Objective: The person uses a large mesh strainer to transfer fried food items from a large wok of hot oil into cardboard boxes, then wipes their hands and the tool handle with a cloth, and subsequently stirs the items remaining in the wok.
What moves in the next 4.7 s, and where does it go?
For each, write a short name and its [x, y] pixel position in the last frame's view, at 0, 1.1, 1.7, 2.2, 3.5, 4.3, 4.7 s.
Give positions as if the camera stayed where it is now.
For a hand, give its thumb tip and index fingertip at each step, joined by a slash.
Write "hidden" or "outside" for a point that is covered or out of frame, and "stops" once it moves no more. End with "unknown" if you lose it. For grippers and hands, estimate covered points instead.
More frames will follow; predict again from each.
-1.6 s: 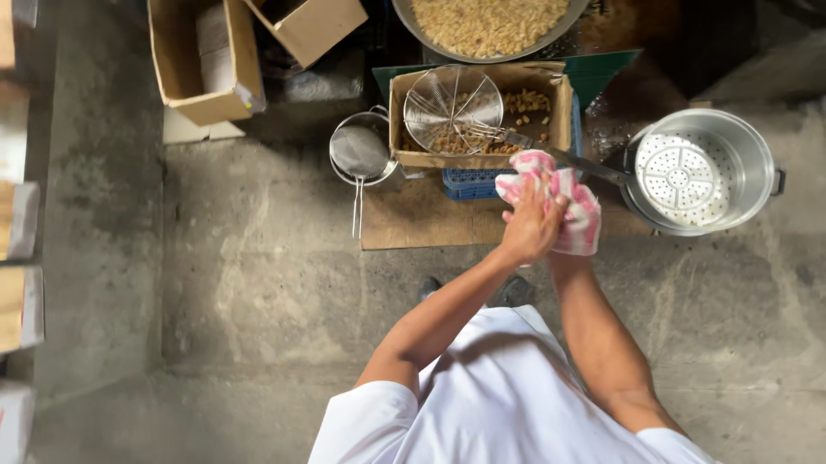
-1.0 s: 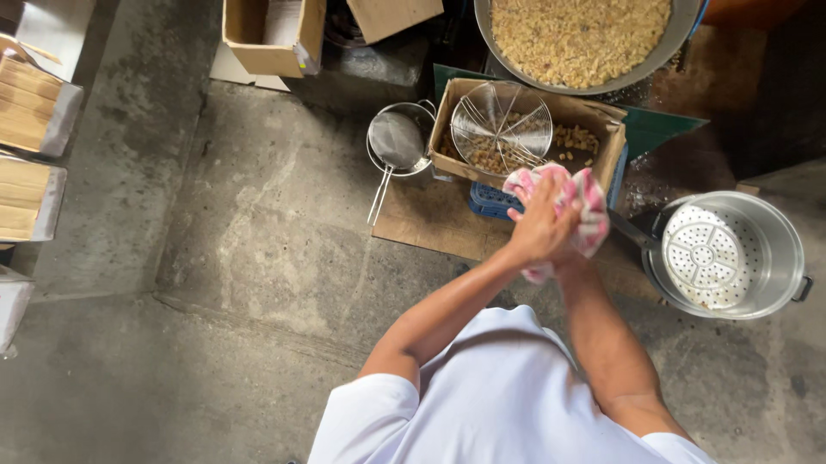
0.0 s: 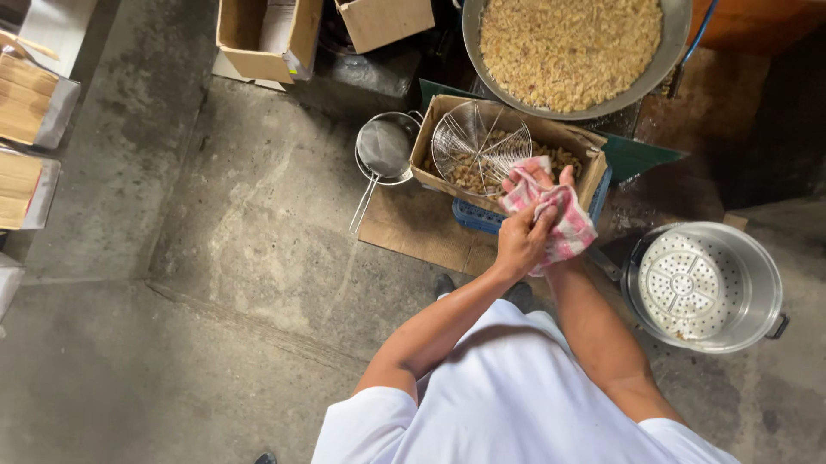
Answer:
pink and white striped cloth: [558, 214] [544, 197] [498, 181] [495, 187] [630, 233] [555, 225] [569, 253]
large long-handled mesh strainer: [487, 153] [487, 153] [487, 153] [487, 153] [487, 153] [513, 153] [506, 156]
left hand: [551, 216]/[548, 203] [550, 205]/[539, 168] [498, 180]/[494, 153] [489, 184]/[506, 182] [584, 252]/[572, 251] [585, 259]/[595, 266] [582, 262]/[581, 264]
right hand: [574, 178]/[545, 160] [550, 157]/[502, 156] [518, 171]/[491, 163] [489, 208]/[482, 206] [634, 233]/[623, 227] [557, 221]/[556, 228] [569, 249]/[569, 254]

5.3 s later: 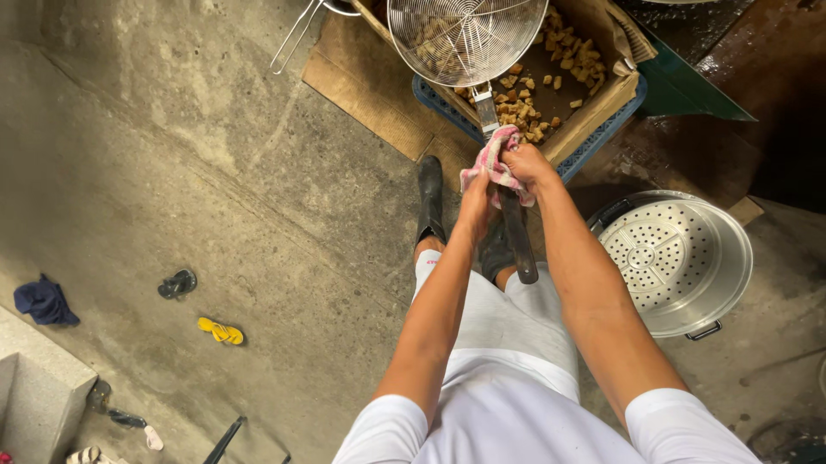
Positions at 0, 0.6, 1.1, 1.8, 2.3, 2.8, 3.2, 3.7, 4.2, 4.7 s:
pink and white striped cloth: [497, 162] [526, 226] [521, 280] [517, 305] [515, 263] [548, 342] [586, 250] [534, 211] [329, 260] [188, 318]
large long-handled mesh strainer: [470, 32] [523, 90] [515, 89] [512, 94] [512, 94] [512, 85] [500, 93] [500, 3] stops
left hand: [485, 168]/[498, 164] [524, 183]/[531, 192] [519, 188]/[526, 195] [515, 187]/[524, 199] [513, 188]/[523, 201] [520, 182]/[528, 199] [572, 203]/[557, 176] [556, 239]/[560, 174] [304, 160]/[265, 106] [95, 391]/[57, 233]
right hand: [497, 154]/[494, 158] [526, 221]/[518, 224] [525, 283]/[515, 279] [522, 305]/[511, 302] [508, 248]/[504, 248] [551, 332]/[538, 331] [642, 261]/[606, 225] [587, 177]/[525, 130] [273, 271]/[233, 206] [167, 256]/[142, 194]

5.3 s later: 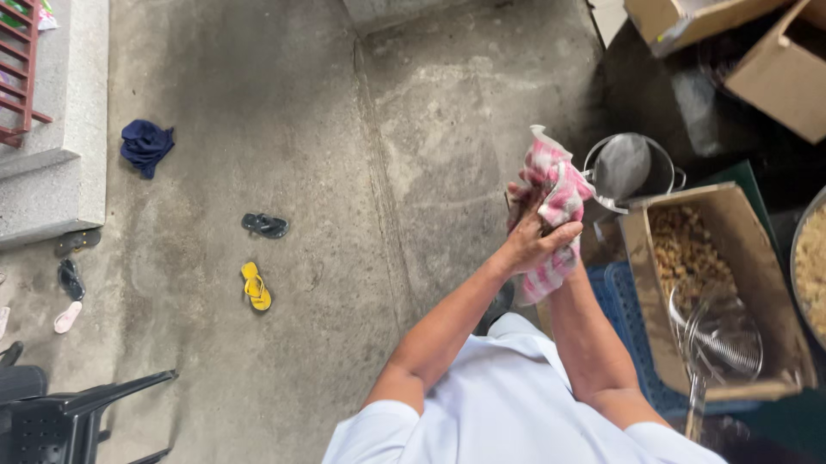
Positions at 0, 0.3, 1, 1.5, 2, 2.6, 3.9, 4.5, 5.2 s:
pink and white striped cloth: [555, 206] [551, 139] [524, 55] [528, 14] outside outside outside outside outside
left hand: [568, 233]/[571, 211] [564, 156]/[557, 144] [527, 32]/[522, 21] [534, 18]/[525, 30] outside outside outside outside outside
right hand: [574, 202]/[540, 185] [568, 137]/[545, 134] [532, 29]/[506, 31] [541, 14]/[525, 27] outside outside outside outside outside

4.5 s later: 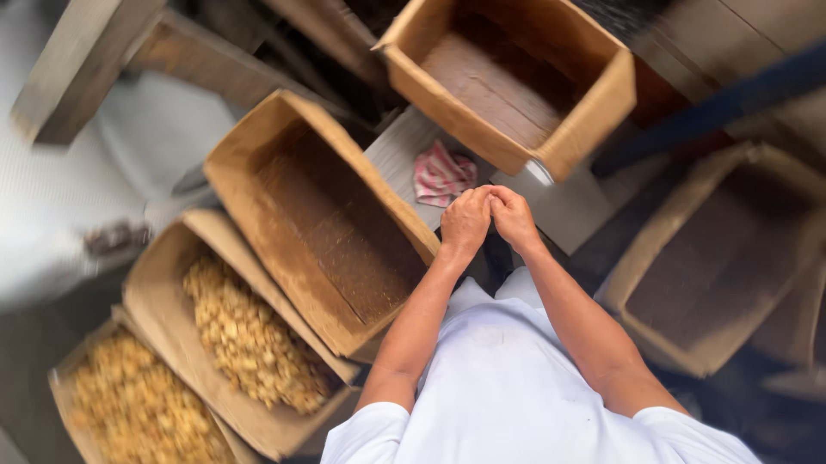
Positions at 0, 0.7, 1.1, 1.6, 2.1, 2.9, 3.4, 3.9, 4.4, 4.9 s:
left hand: [487, 196]/[486, 189] [627, 251]/[651, 243] [647, 400]/[667, 415] outside outside outside outside outside outside outside
right hand: [490, 195]/[482, 189] [625, 248]/[639, 236] [641, 401]/[660, 400] outside outside outside outside outside outside outside

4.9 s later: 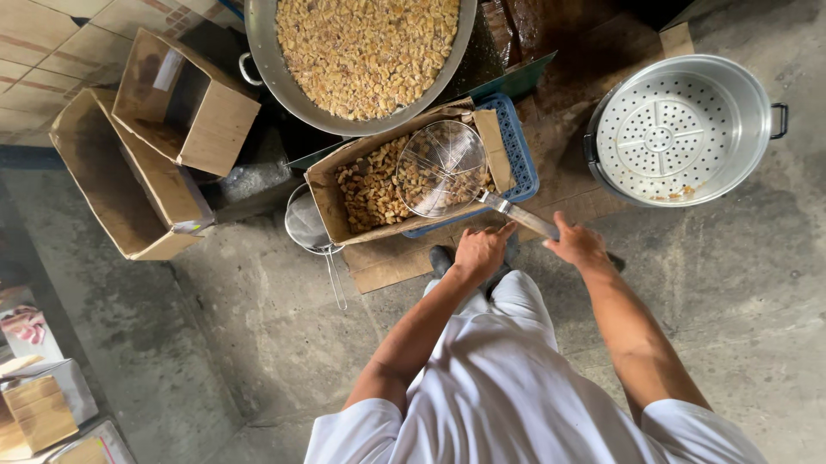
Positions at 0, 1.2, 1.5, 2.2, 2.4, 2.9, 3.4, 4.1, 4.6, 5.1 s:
large long-handled mesh strainer: [447, 173] [443, 144] [446, 80] [434, 37] outside [388, 1] [361, 39] [364, 65] [386, 75] [412, 59]
left hand: [498, 241]/[514, 222] [411, 269]/[413, 261] [393, 262]/[398, 250] [357, 230]/[363, 213] [349, 212]/[356, 196] [307, 146]/[299, 111] [301, 167]/[294, 139] [349, 178]/[339, 153] [377, 179]/[366, 155] [405, 158]/[393, 134]
right hand: [546, 246]/[558, 216] [491, 321]/[504, 297] [459, 227]/[472, 206] [435, 154]/[449, 136] [418, 121]/[434, 103] [382, 109]/[396, 92] [378, 122]/[389, 104] [419, 131]/[421, 108] [451, 131]/[450, 108] [479, 116]/[479, 93]

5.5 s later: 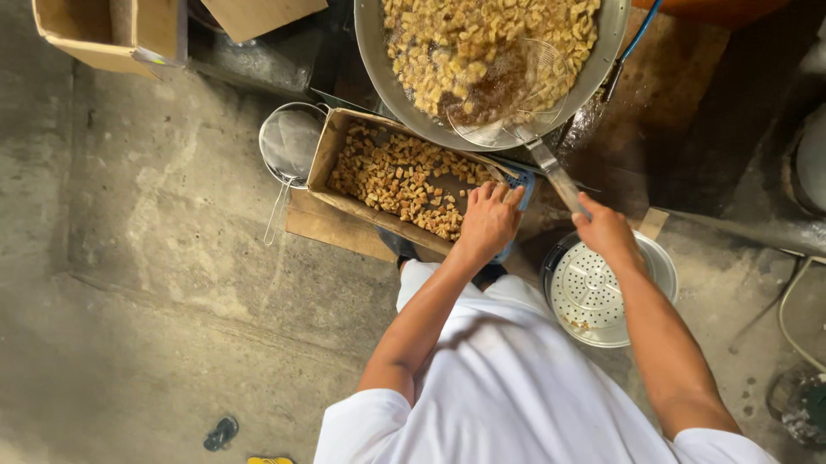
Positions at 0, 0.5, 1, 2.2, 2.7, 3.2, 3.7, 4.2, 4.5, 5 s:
large long-handled mesh strainer: [503, 99] [567, 72] outside [471, 2] [479, 24] [512, 54] [553, 58] [568, 35] outside outside
left hand: [519, 217]/[521, 190] [541, 222]/[544, 194] [542, 172]/[545, 138] [556, 157]/[546, 126] [554, 167]/[544, 136] [579, 175]/[573, 144] [574, 182]/[566, 152] [584, 175]/[578, 144] [580, 171]/[576, 140] [576, 114]/[572, 81]
right hand: [580, 219]/[587, 197] [624, 202]/[635, 182] [612, 127]/[622, 108] [574, 89]/[572, 66] [590, 105]/[587, 84] [653, 142]/[644, 115] [675, 141]/[670, 113] [677, 142]/[681, 120] [648, 100]/[656, 78] [629, 64]/[632, 47]

